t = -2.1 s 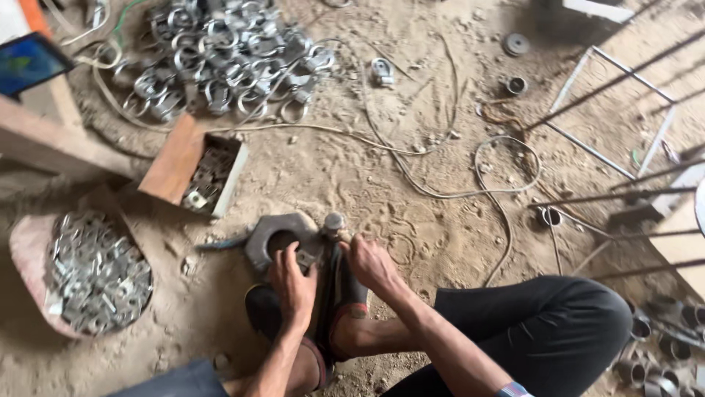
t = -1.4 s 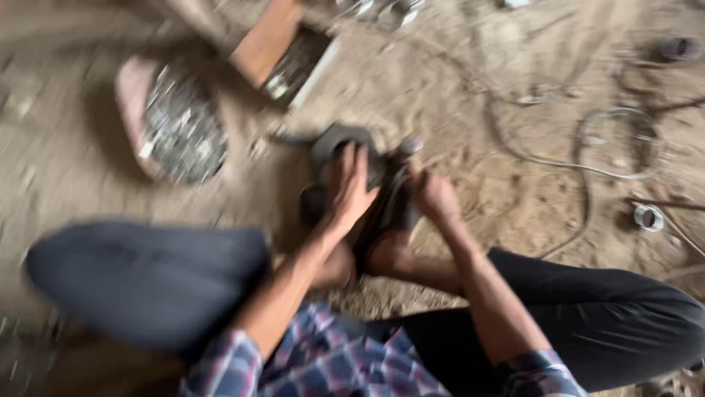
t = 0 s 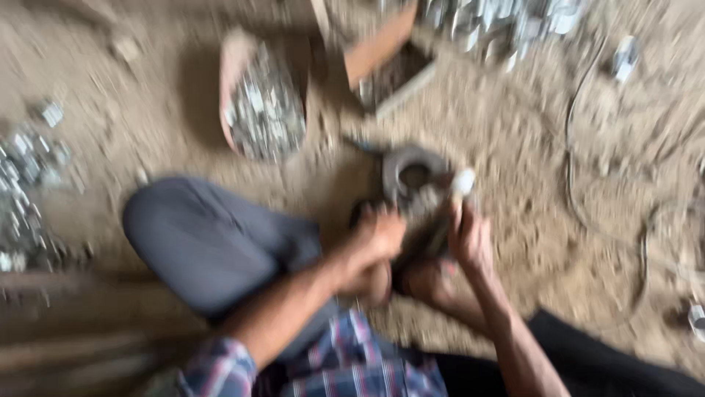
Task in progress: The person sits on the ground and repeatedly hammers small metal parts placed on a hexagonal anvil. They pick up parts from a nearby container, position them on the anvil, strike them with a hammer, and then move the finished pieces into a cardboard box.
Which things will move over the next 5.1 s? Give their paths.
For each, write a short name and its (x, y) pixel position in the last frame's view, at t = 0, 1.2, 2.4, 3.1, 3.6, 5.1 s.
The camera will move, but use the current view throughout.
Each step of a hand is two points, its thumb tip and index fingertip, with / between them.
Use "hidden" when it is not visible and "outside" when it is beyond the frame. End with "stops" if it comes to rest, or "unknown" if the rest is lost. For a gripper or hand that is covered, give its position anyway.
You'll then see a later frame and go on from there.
wooden-handled hammer: (459, 198) (440, 202) (433, 197) (436, 203) (461, 188) (470, 200)
small metal plate with hole: (422, 201) (422, 201) (422, 201) (421, 193) (420, 187) hidden
left hand: (404, 241)/(401, 218) (381, 245)/(383, 231) (388, 250)/(386, 236) (396, 249)/(390, 235) (417, 216)/(423, 169) (418, 206)/(436, 195)
right hand: (451, 207)/(462, 193) (434, 211)/(442, 206) (428, 204)/(437, 212) (430, 211)/(444, 203) (463, 208)/(461, 190) (465, 200)/(466, 218)

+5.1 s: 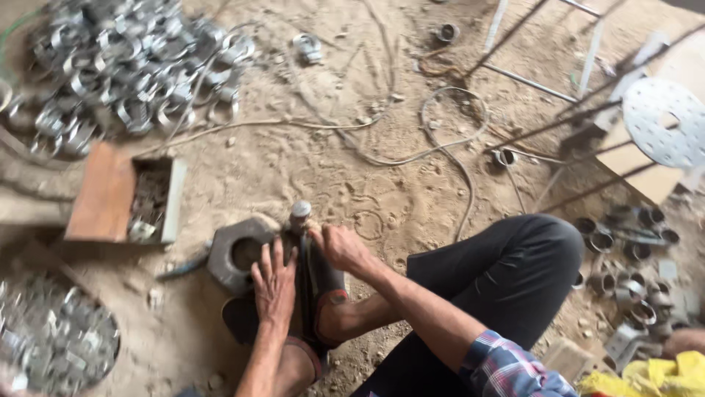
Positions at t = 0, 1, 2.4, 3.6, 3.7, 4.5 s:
wooden-handled hammer: (313, 228) (301, 216) (303, 219) (263, 254) (264, 257) (293, 236)
small metal plate with hole: hidden (254, 254) (248, 268) hidden hidden hidden
left hand: (281, 271)/(287, 248) (255, 254)/(252, 253) (257, 272)/(234, 248) (235, 275)/(230, 262) (236, 273)/(231, 262) (205, 238)/(187, 238)
right hand: (308, 234)/(324, 241) (302, 222)/(314, 223) (306, 229)/(306, 220) (266, 262)/(279, 251) (266, 264)/(279, 253) (297, 249)/(312, 243)

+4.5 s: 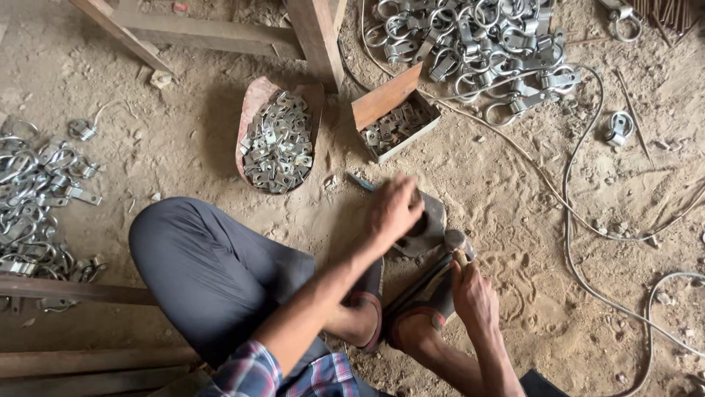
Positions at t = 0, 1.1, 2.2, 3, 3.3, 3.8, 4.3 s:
wooden-handled hammer: (459, 257) (467, 262) (468, 254) (471, 253) (470, 253) (471, 248) (443, 211)
small metal plate with hole: hidden hidden (401, 210) (397, 199) (401, 198) (402, 190) (402, 190)
left hand: (422, 200)/(414, 188) (274, 136)/(276, 126) (403, 211)/(405, 208) (405, 210)/(391, 186) (407, 209)/(399, 187) (415, 221)/(388, 184) (421, 238)/(380, 187)
right hand: (454, 269)/(466, 277) (462, 270)/(472, 282) (464, 263)/(473, 275) (464, 262)/(474, 275) (465, 265)/(471, 270) (467, 251)/(476, 260) (442, 212)/(449, 211)

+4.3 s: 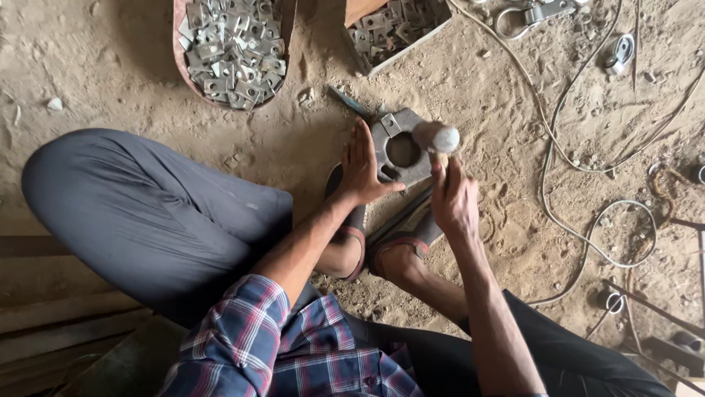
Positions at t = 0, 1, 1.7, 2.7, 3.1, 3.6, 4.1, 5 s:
wooden-handled hammer: (441, 161) (443, 211) (464, 218) (454, 213) (442, 200) (440, 149) (433, 179) (435, 198)
small metal plate with hole: (390, 125) (385, 144) (402, 139) (410, 138) (404, 132) (404, 132) (404, 132) (421, 135)
left hand: (405, 186)/(363, 122) (392, 162)/(380, 118) (400, 147)/(407, 121) (403, 152)/(411, 123) (406, 173)/(376, 115) (397, 194)/(382, 113) (386, 186)/(372, 116) (408, 144)/(414, 114)
right hand: (442, 164)/(445, 160) (443, 226)/(442, 209) (464, 225)/(455, 239) (450, 229)/(457, 213) (442, 211)/(447, 204) (433, 155)/(439, 163) (428, 185)/(437, 192) (425, 207)/(435, 209)

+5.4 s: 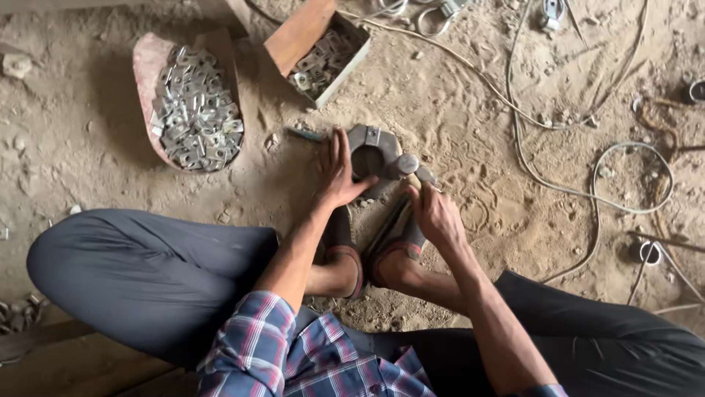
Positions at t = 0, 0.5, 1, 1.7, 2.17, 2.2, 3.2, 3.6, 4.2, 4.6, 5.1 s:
wooden-handled hammer: (414, 182) (404, 152) (408, 166) (370, 197) (361, 194) (362, 194) (396, 191) (404, 176) (401, 145) (410, 186) (398, 186)
small metal plate with hole: (372, 137) (372, 137) (372, 137) (372, 137) (357, 141) (358, 139) (355, 134) (355, 134) (355, 134) (355, 134) (355, 143)
left hand: (375, 182)/(339, 131) (371, 198)/(339, 135) (368, 202)/(334, 138) (355, 167)/(362, 118) (360, 153)/(365, 127) (361, 150)/(364, 124) (357, 167)/(336, 128) (367, 187)/(325, 131) (366, 190)/(323, 130) (363, 190)/(324, 131) (355, 146)/(358, 138)
right hand: (410, 191)/(421, 193) (382, 152)/(394, 159) (395, 179)/(399, 165) (389, 208)/(405, 211) (388, 205)/(401, 210) (388, 204)/(401, 209) (396, 199)/(408, 198) (392, 174)/(397, 169) (374, 143)/(382, 146) (389, 191)/(397, 184) (387, 201)/(398, 194)

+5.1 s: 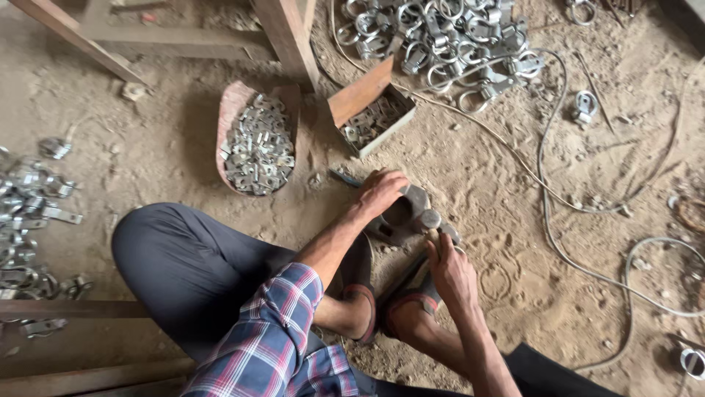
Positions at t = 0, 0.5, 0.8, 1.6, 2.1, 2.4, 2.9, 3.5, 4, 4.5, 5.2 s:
wooden-handled hammer: (434, 236) (432, 229) (430, 221) (418, 227) (418, 227) (418, 227) (418, 227) (418, 227) (418, 227) (364, 217) (375, 233)
small metal plate with hole: (404, 187) (360, 116) hidden hidden hidden hidden hidden hidden hidden hidden hidden
left hand: (403, 190)/(408, 183) (390, 158)/(384, 132) (382, 159)/(380, 148) (371, 135)/(369, 131) (360, 141)/(363, 138) (334, 112)/(334, 105) (471, 383)/outside (369, 328)/(392, 305) (343, 329)/(364, 294) (364, 345)/(401, 311) (341, 269)/(357, 236)
right hand: (429, 243)/(440, 239) (433, 239)/(442, 237) (430, 231)/(428, 220) (353, 307)/(364, 266) (292, 324)/(293, 310) outside/(265, 377) (380, 200)/(390, 182) (436, 220)/(441, 205) (421, 221)/(422, 209) (362, 237)/(351, 212) (393, 250)/(406, 234)

